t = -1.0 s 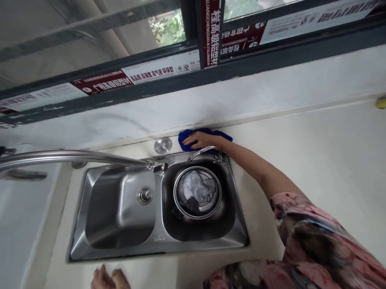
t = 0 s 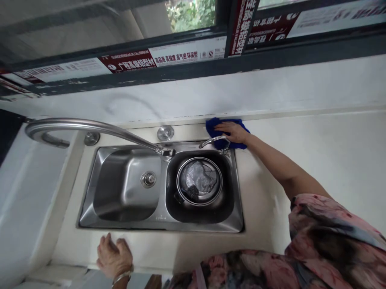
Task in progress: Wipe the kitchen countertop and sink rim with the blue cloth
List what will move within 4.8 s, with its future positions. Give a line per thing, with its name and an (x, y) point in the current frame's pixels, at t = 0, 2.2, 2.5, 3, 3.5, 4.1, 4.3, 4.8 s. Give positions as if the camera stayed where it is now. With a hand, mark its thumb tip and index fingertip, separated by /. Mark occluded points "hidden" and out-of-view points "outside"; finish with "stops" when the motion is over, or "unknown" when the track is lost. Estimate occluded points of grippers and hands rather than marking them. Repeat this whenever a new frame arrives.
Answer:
blue cloth: (227, 132) (245, 141) (247, 156) (255, 217) (295, 226) (257, 235) (234, 243) (169, 240)
right hand: (221, 135)/(214, 131) (236, 140)/(228, 132) (239, 157)/(231, 152) (249, 216)/(238, 211) (288, 224)/(280, 206) (251, 242)/(240, 222) (226, 243)/(215, 223) (160, 247)/(155, 227)

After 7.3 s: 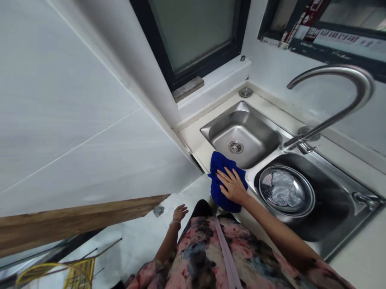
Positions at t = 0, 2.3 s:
blue cloth: (227, 181) (203, 154)
right hand: (221, 184)/(215, 174) (199, 155)/(192, 151)

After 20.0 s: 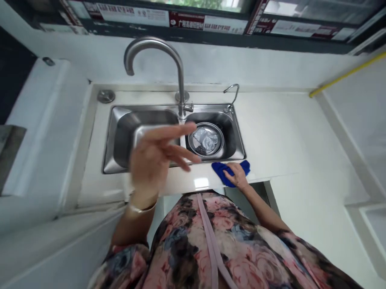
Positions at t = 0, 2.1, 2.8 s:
blue cloth: (231, 172) (294, 160) (318, 174)
right hand: (225, 170)/(224, 166) (294, 156)/(294, 154) (318, 166)/(319, 163)

